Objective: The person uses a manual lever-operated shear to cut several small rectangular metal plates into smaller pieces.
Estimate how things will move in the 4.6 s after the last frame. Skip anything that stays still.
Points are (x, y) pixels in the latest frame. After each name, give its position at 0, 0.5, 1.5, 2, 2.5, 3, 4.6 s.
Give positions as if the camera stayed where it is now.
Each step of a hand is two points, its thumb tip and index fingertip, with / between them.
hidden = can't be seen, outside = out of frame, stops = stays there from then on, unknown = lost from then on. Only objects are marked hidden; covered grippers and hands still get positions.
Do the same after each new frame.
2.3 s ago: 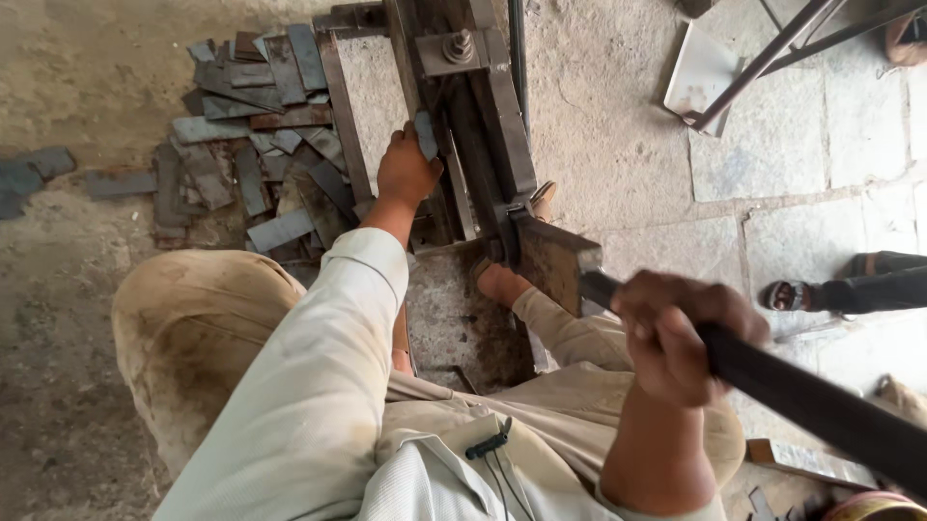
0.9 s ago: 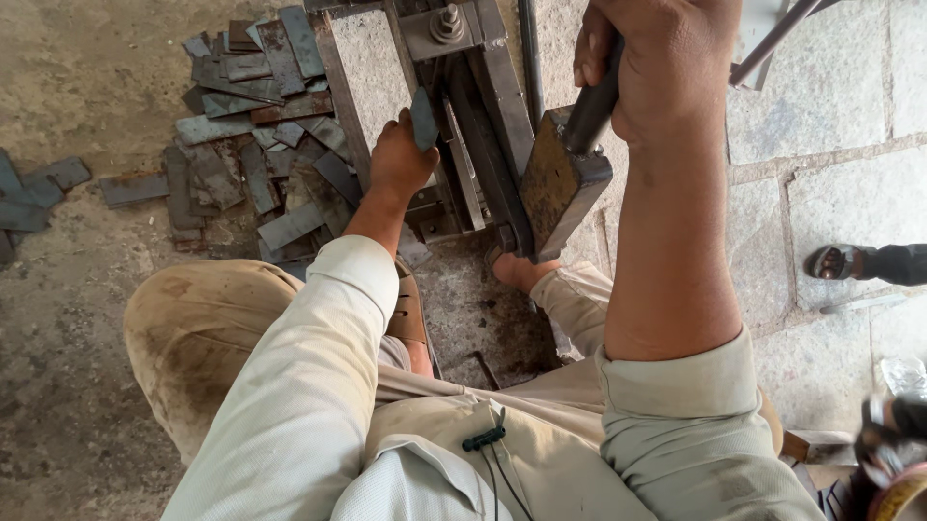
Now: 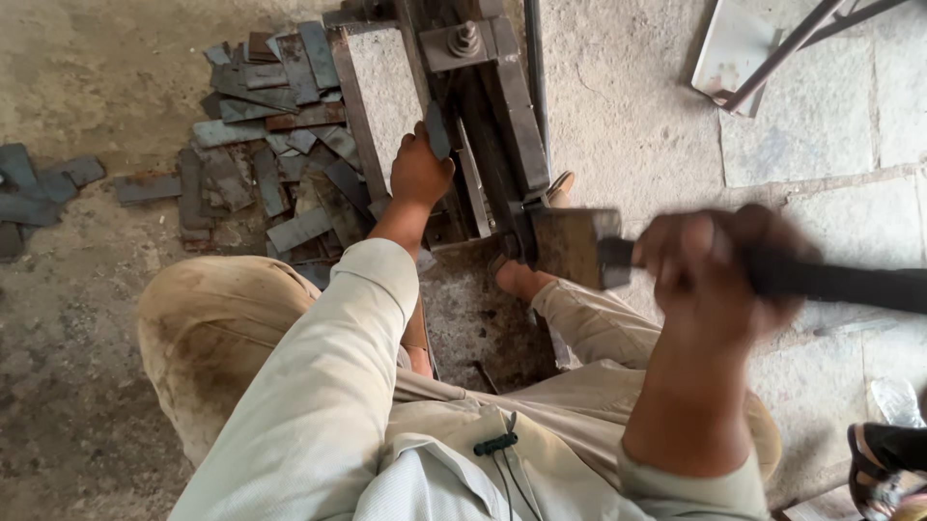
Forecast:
shear lever with black handle: (739, 269) (718, 154) (619, 62) (607, 67) (606, 76) (606, 77) (598, 92)
small blue-grey metal plate: (437, 132) (409, 139) hidden hidden hidden hidden hidden
small dark grey metal plate: hidden hidden (382, 206) (389, 202) (405, 168) (438, 121) (435, 114)
left hand: (446, 160)/(417, 120) (413, 174)/(388, 128) (414, 222)/(367, 216) (412, 219)/(368, 213) (424, 186)/(389, 164) (448, 150)/(419, 110) (448, 145)/(418, 108)
right hand: (699, 222)/(713, 255) (689, 122)/(709, 146) outside outside/(606, 0) outside/(609, 22) outside/(610, 16) outside/(601, 2)

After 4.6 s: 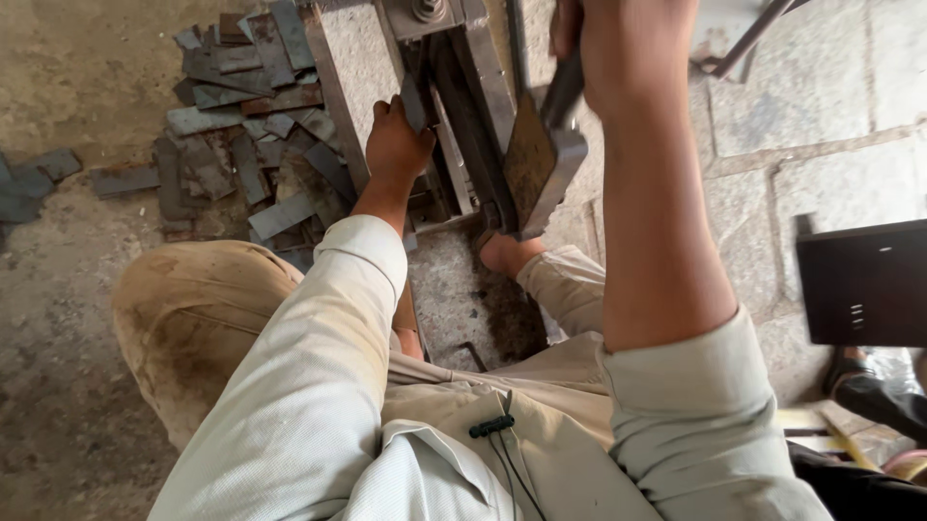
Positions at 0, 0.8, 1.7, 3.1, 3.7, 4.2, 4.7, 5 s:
shear lever with black handle: (571, 75) (676, 104) (576, 63) (580, 61) (689, 158) (575, 25) (583, 6) (577, 25)
small dark grey metal plate: (414, 101) (403, 149) (407, 115) (412, 103) (321, 77) hidden hidden hidden
small grey metal plate: hidden (396, 214) (396, 214) (396, 214) (396, 214) (396, 214) (392, 171) (405, 116)
left hand: (430, 133)/(397, 96) (399, 145)/(401, 152) (421, 147)/(388, 95) (422, 143)/(394, 89) (341, 109)/(293, 83) (370, 162)/(339, 169) (412, 188)/(365, 178) (423, 155)/(387, 132)
right hand: outside (624, 66)/(650, 104) outside outside (666, 125)/(684, 155) outside outside outside

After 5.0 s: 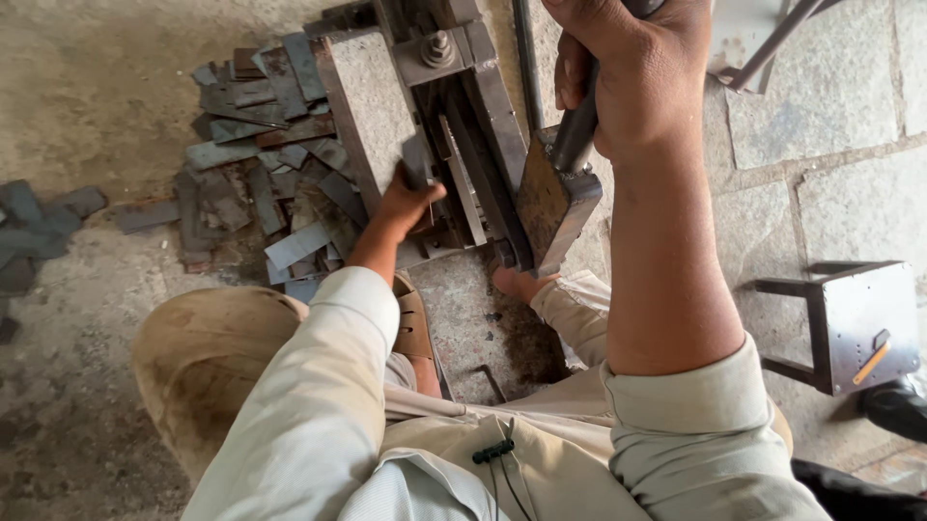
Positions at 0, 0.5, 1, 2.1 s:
left hand: (434, 190)/(399, 166) (435, 188)/(400, 136) stops
right hand: outside/(561, 22) outside/(565, 29) (572, 9)/(570, 44) outside/(550, 22)

